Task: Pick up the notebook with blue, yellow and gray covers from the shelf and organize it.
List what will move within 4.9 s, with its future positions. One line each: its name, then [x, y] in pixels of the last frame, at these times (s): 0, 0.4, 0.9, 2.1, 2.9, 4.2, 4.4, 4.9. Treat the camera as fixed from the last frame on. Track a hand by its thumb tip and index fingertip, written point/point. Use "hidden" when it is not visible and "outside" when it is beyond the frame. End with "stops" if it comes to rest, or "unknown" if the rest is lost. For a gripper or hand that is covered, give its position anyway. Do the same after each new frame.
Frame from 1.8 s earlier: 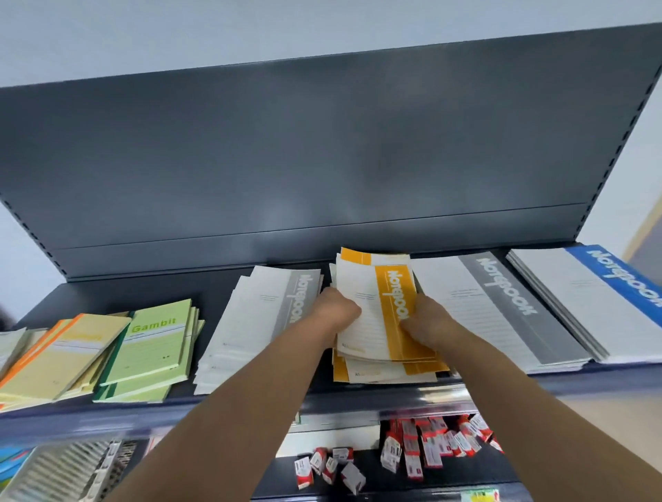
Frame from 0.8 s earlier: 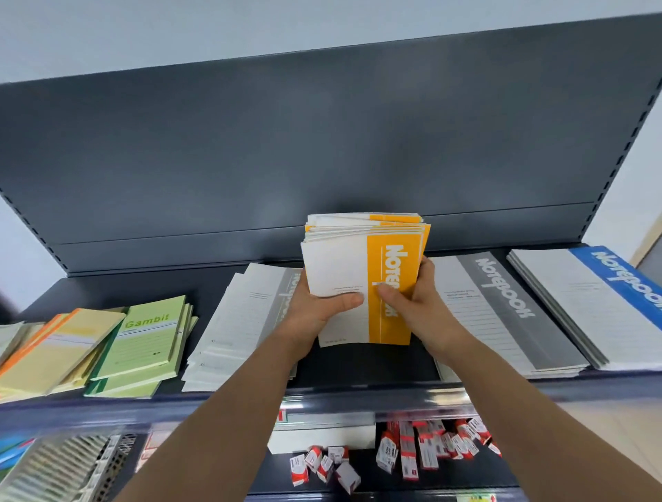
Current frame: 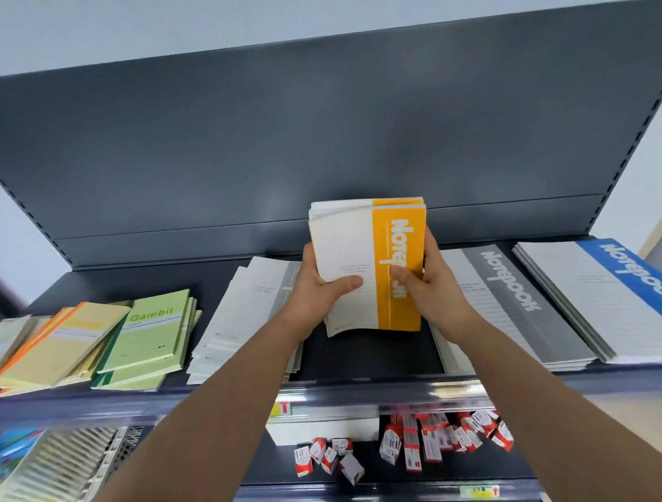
stack of white notebooks with yellow stripe: [369, 267] [375, 301] [370, 306] [401, 294] stops
stack of white notebooks with gray stripe: [248, 315] [248, 315] [269, 318] [245, 267] [244, 287] [269, 327] stops
stack of green Gambit notebooks: [148, 336] [148, 336] [148, 336] [148, 336] [148, 336] [135, 338] [129, 332] [69, 326]
left hand: [363, 280]/[332, 244] [366, 286]/[342, 284] [292, 272]/[284, 268] [217, 274]/[220, 257] [232, 301]/[226, 272] [145, 333]/[139, 333] [148, 323]/[151, 325] [134, 331]/[138, 309]
right hand: [392, 262]/[412, 220] [391, 276]/[421, 246] [358, 290]/[348, 266] [270, 269]/[286, 255] [271, 284]/[288, 241] [168, 344]/[207, 309] [171, 340]/[212, 314] [156, 326]/[172, 291]

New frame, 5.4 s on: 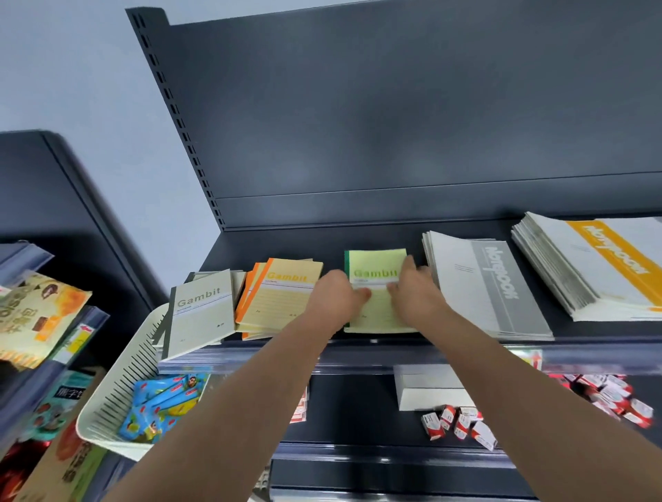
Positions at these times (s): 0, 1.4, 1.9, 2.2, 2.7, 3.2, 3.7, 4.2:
stack of yellow Gambit notebooks: [278, 297] [283, 295] [288, 270] [283, 279] [281, 279] [275, 280] [280, 282] [277, 276]
left hand: [367, 285]/[354, 289] [267, 290]/[259, 279] [280, 271]/[269, 243] [286, 292]/[266, 252] [283, 292]/[263, 247] [273, 280]/[270, 254] [272, 274]/[272, 252] [269, 268]/[267, 241]
right hand: [393, 284]/[408, 259] [297, 283]/[309, 280] [310, 268]/[320, 244] [282, 294]/[313, 243] [288, 284]/[320, 226] [310, 231]/[306, 223] [353, 215]/[347, 224] [338, 221]/[333, 225]

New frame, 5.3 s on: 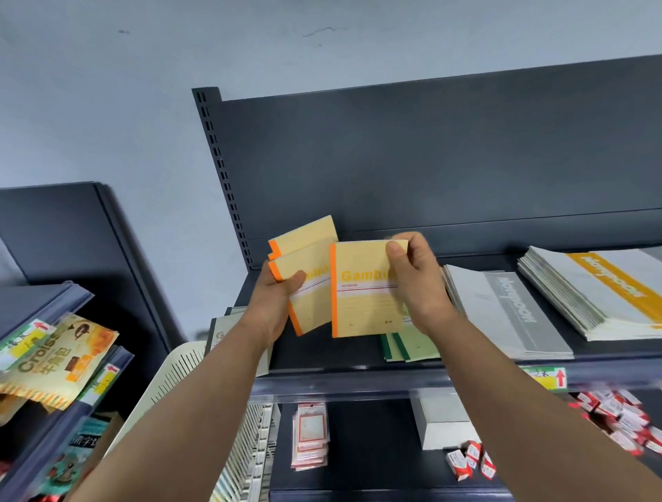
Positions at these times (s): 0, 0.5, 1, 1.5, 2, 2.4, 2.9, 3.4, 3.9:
stack of green Gambit notebooks: [412, 340] [412, 340] [412, 340] [412, 340] [412, 340] [412, 340] [412, 340] [412, 340] [403, 325]
stack of yellow Gambit notebooks: [307, 277] [323, 288] [322, 301] [332, 325] stops
stack of gray Gambit notebooks: [230, 336] [230, 336] [230, 336] [230, 336] [231, 343] [213, 331] [225, 312] [245, 328] [251, 331]
left hand: [304, 275]/[297, 258] [320, 297]/[310, 268] [316, 298]/[309, 277] [329, 304]/[307, 290] [238, 341]/[224, 348] [214, 325]/[211, 323] [234, 328]/[227, 308] [246, 326]/[238, 328] [363, 308]/[370, 311]
right hand: [393, 241]/[388, 247] [346, 271]/[356, 245] [345, 293]/[340, 267] [352, 307]/[364, 294] [258, 348]/[278, 316] [242, 330]/[253, 320] [250, 328]/[262, 285] [269, 321]/[287, 308] [420, 323]/[405, 295]

